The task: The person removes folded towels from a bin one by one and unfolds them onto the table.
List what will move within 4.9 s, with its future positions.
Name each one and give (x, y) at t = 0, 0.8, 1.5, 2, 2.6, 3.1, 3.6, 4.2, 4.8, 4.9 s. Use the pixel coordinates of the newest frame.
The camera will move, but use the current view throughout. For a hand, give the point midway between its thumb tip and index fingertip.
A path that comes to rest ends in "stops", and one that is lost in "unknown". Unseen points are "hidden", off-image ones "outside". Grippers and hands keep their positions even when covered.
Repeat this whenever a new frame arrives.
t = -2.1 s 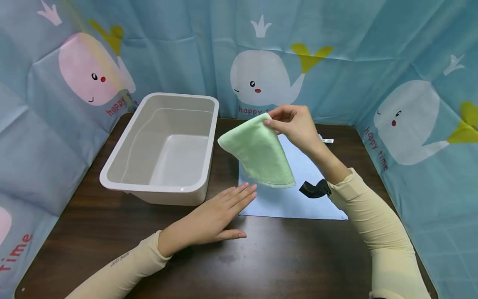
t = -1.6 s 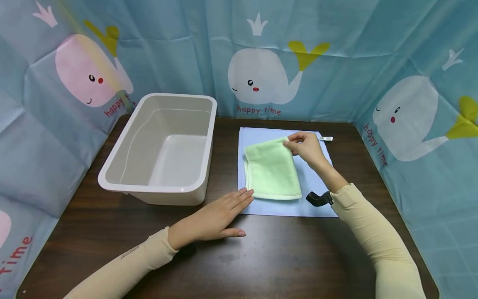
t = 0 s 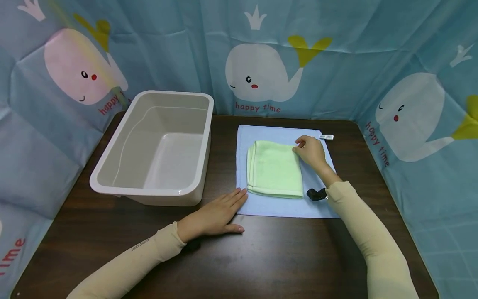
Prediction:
light green towel: (275, 169) (274, 165) (274, 166) (274, 165) (274, 167) (278, 170) (291, 171) (296, 173) stops
right hand: (290, 145) (246, 189) (247, 181) (249, 178) (257, 172) (291, 160) (337, 163) (352, 182) (348, 198) (347, 198)

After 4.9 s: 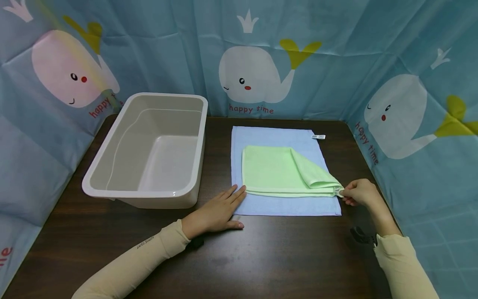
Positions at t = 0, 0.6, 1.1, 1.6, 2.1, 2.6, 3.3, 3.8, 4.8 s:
right hand: (340, 195) (335, 183) (301, 183) (312, 174) (329, 147) (327, 151) (306, 160) (264, 185) (241, 191)

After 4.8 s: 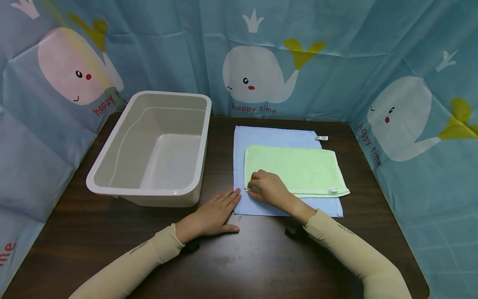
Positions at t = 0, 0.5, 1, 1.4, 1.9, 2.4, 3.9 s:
right hand: (243, 191) (245, 190) (245, 189) (246, 187) (247, 185) (247, 181) (248, 131)

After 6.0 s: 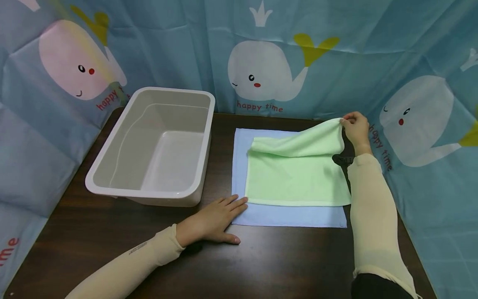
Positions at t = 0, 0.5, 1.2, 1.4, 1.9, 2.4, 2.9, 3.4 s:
light green towel: (297, 166) (290, 177) (290, 177) (289, 177) (289, 177) (288, 177) (287, 175) (286, 172)
light blue towel: (285, 176) (280, 191) stops
left hand: (239, 225) (230, 238) unknown
right hand: (340, 118) (333, 128) (328, 132) (315, 120) (252, 139) (249, 146) (247, 128) (241, 122)

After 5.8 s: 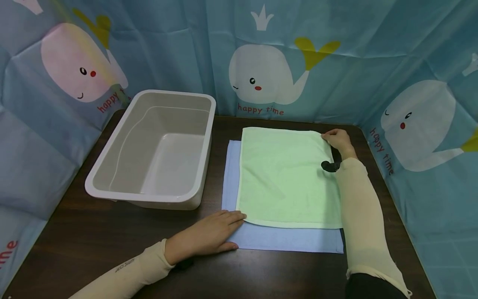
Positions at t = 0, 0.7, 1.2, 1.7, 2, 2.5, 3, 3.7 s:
right hand: (322, 135) (324, 133) (326, 136) (329, 145) (333, 163) (344, 207) (345, 212) (302, 165)

